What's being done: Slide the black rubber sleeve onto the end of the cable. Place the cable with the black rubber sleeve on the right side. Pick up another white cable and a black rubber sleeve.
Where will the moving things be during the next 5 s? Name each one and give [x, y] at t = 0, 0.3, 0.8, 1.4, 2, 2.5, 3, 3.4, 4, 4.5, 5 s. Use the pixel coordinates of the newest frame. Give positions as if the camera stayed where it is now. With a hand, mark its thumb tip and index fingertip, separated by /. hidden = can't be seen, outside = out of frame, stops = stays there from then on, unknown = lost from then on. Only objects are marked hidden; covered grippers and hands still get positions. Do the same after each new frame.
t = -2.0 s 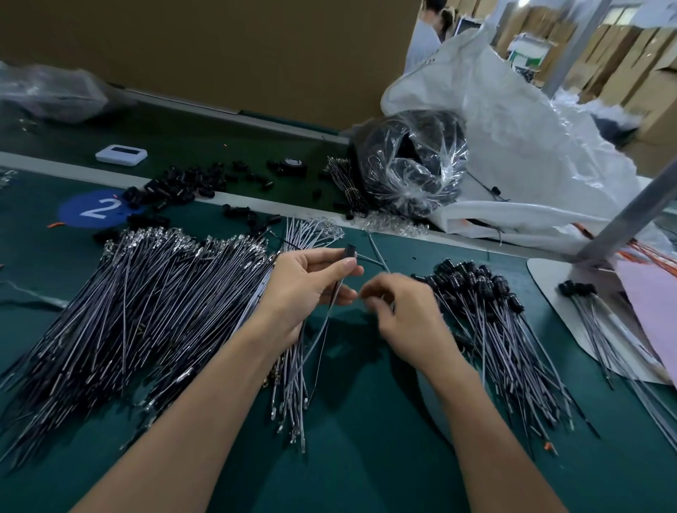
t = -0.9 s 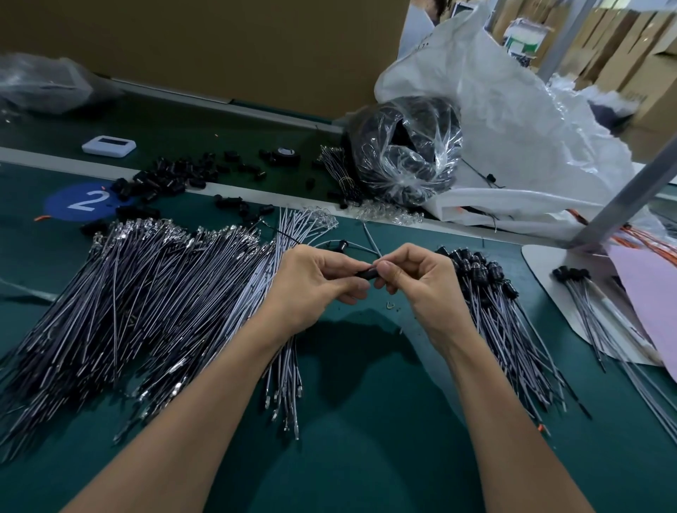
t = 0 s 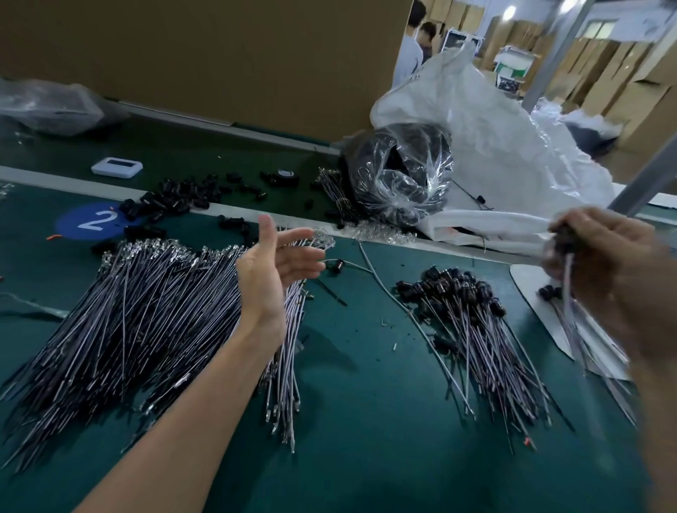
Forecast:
grey cable pair with black sleeve: [568, 291] [575, 309] [583, 333] stops
thin white-grey cable: hidden hidden [293, 332] [331, 304] [383, 309] [374, 308] [369, 309] [385, 307] [387, 286] [360, 277] [359, 280]
black rubber sleeve: [335, 267] [335, 267] [335, 267] [335, 267] [335, 267] [335, 267] [335, 267] [329, 261] [318, 251] [309, 243] [321, 253]
left hand: [266, 217]/[314, 235] [233, 218]/[288, 229] [256, 220]/[299, 238] [282, 224]/[305, 242] [214, 287]/[216, 282] [224, 251]/[237, 247] [346, 305]/[362, 311] [347, 292]/[370, 296] [343, 239]/[346, 238] [308, 246]/[310, 232] [321, 256]/[325, 244]
right hand: [589, 210]/[554, 226] [475, 259]/[474, 258] [290, 317]/[301, 333] [336, 274]/[338, 277] [373, 266]/[370, 271] [368, 266]/[365, 270] [361, 273]/[357, 271] [377, 269]/[376, 270] [379, 268]/[380, 269] [353, 275]/[355, 275] [353, 274]/[354, 274]

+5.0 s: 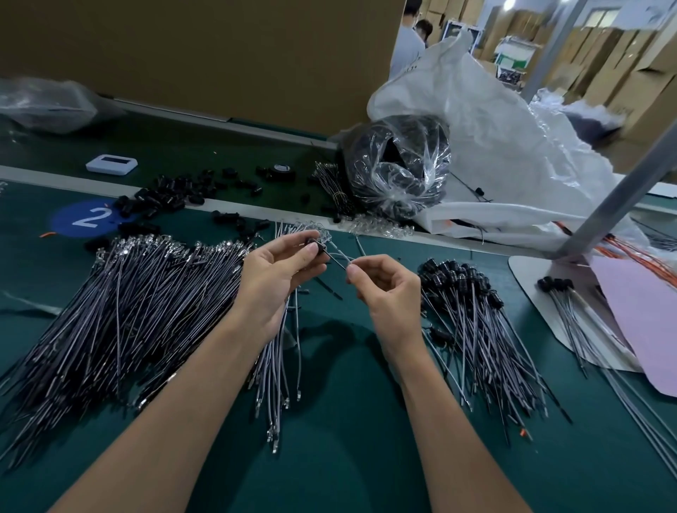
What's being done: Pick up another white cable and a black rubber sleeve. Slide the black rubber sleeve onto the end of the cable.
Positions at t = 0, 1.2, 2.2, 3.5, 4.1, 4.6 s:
thin white-grey cable: [353, 273] [344, 278] [346, 304] [407, 295] [354, 300] [356, 305]
black rubber sleeve: [315, 246] [315, 252] [335, 268] [384, 231] [329, 247] [336, 255]
left hand: [315, 250]/[319, 237] [302, 245]/[311, 236] [333, 255]/[340, 253] [328, 237]/[351, 251] [338, 253]/[341, 245] [344, 259]/[343, 253]
right hand: [348, 267]/[348, 267] [338, 273]/[339, 273] [331, 276]/[339, 264] [391, 235]/[374, 224] [335, 279]/[331, 275] [336, 276]/[333, 273]

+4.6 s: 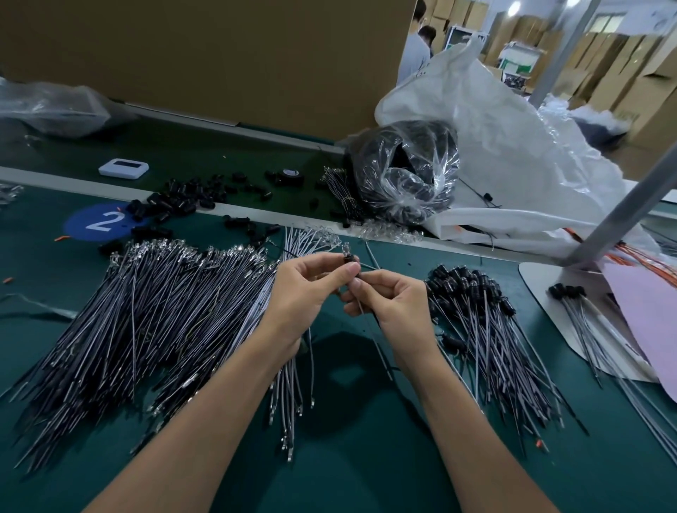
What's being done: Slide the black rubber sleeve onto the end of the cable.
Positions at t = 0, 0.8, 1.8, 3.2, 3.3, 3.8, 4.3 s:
thin white-grey cable: [369, 312] [369, 313] [370, 310] [372, 315] [372, 317] [350, 300] [318, 322]
black rubber sleeve: [350, 261] [353, 269] [352, 272] [354, 265] [354, 268] [345, 252] [335, 261]
left hand: [358, 266]/[356, 259] [355, 259]/[354, 252] [357, 262]/[354, 255] [369, 281]/[360, 254] [367, 288]/[366, 268] [360, 267]/[354, 250] [349, 277]/[344, 265]
right hand: [349, 282]/[346, 279] [354, 283]/[350, 281] [354, 285]/[353, 280] [352, 285]/[348, 286] [354, 287]/[349, 285] [340, 294]/[338, 298] [365, 257]/[354, 301]

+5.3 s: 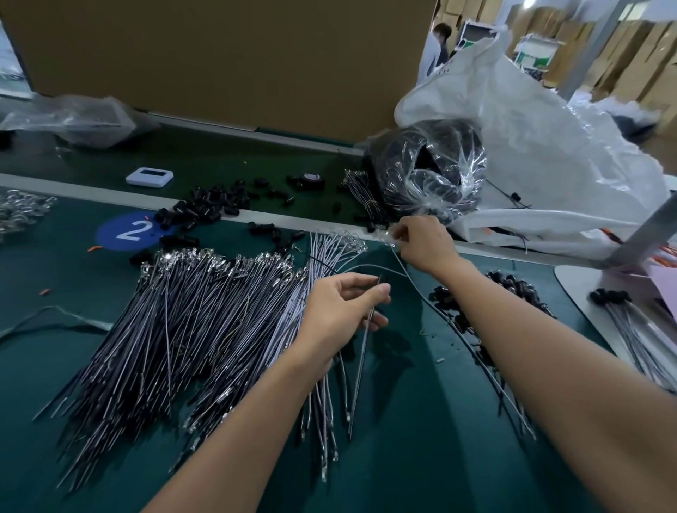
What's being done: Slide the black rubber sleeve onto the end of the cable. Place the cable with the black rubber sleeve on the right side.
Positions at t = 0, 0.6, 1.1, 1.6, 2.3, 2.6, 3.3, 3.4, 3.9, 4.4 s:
thin white-grey cable: [361, 354] [361, 315] [369, 310] [371, 309] [382, 310] [381, 314] [381, 314] [374, 347] [601, 320] [651, 347]
black rubber sleeve: [376, 283] [387, 284] [391, 292] [395, 290] [406, 294] [405, 298] [406, 292] [409, 286] [561, 284] [627, 300]
left hand: [387, 287]/[382, 281] [389, 296]/[392, 284] [386, 297]/[397, 289] [394, 295]/[392, 278] [399, 302]/[403, 294] [399, 303]/[402, 296] [401, 296]/[410, 291] [411, 292]/[418, 292] [275, 216]/[277, 219] [274, 262]/[273, 260]
right hand: [407, 241]/[395, 235] [402, 290]/[397, 280] [402, 297]/[396, 283] [403, 293]/[403, 284] [411, 299]/[411, 296] [410, 300]/[408, 296] [407, 294]/[406, 286] [409, 280]/[405, 283] [560, 270]/[553, 279] [322, 321]/[352, 336]

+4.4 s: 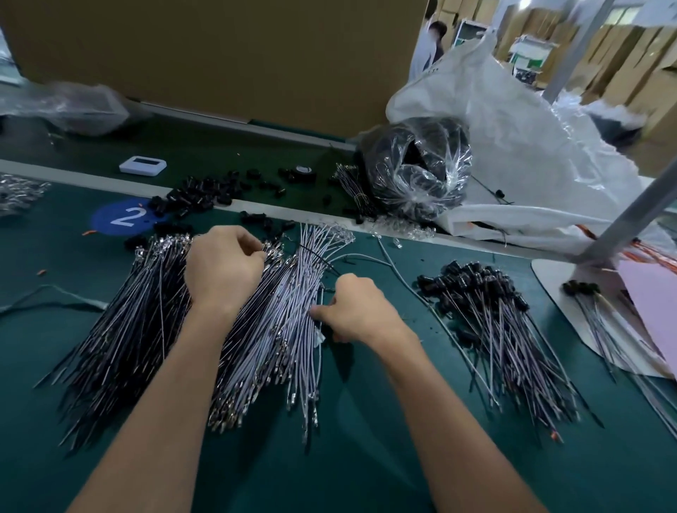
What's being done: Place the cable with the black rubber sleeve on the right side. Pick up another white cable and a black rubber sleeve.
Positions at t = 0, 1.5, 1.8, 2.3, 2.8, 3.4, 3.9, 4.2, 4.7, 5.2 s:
thin white-grey cable: [319, 328] [387, 296] [385, 299] [414, 301] [412, 271] [391, 268] stops
left hand: [264, 248]/[263, 246] [361, 276]/[375, 273] [372, 309]/[387, 312] [370, 295]/[401, 296] [283, 226]/[291, 227] [347, 256]/[350, 237] [354, 262]/[355, 242] stops
right hand: [308, 304]/[337, 318] [389, 264]/[383, 268] [382, 261]/[376, 269] [409, 264]/[404, 269] [413, 257]/[410, 262] [390, 266]/[389, 270] stops

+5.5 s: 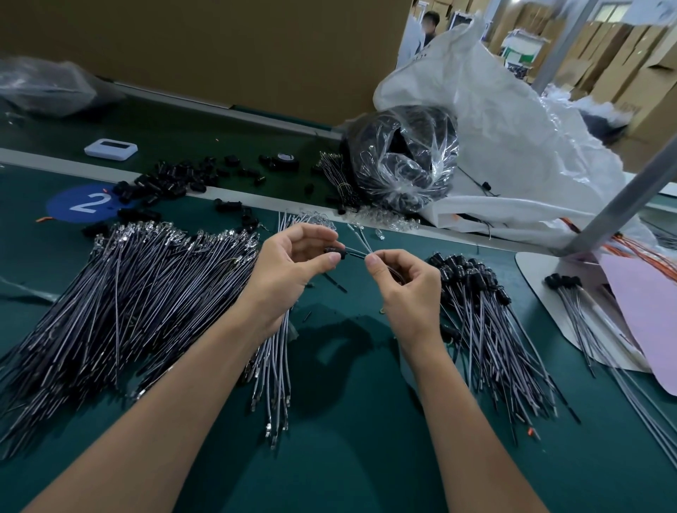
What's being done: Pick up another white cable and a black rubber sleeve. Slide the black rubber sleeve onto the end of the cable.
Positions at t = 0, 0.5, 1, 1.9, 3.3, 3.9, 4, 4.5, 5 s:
black rubber sleeve: [335, 252] [337, 251] [337, 248] [343, 248] [354, 257] [329, 242] [328, 242] [337, 249] [349, 254]
left hand: [338, 258]/[336, 237] [340, 251]/[336, 242] [339, 258]/[340, 235] [342, 247]/[342, 241] [346, 257]/[351, 248] [324, 242]/[330, 238] [324, 242]/[329, 237] [333, 248]/[336, 241] [342, 258]/[345, 251]

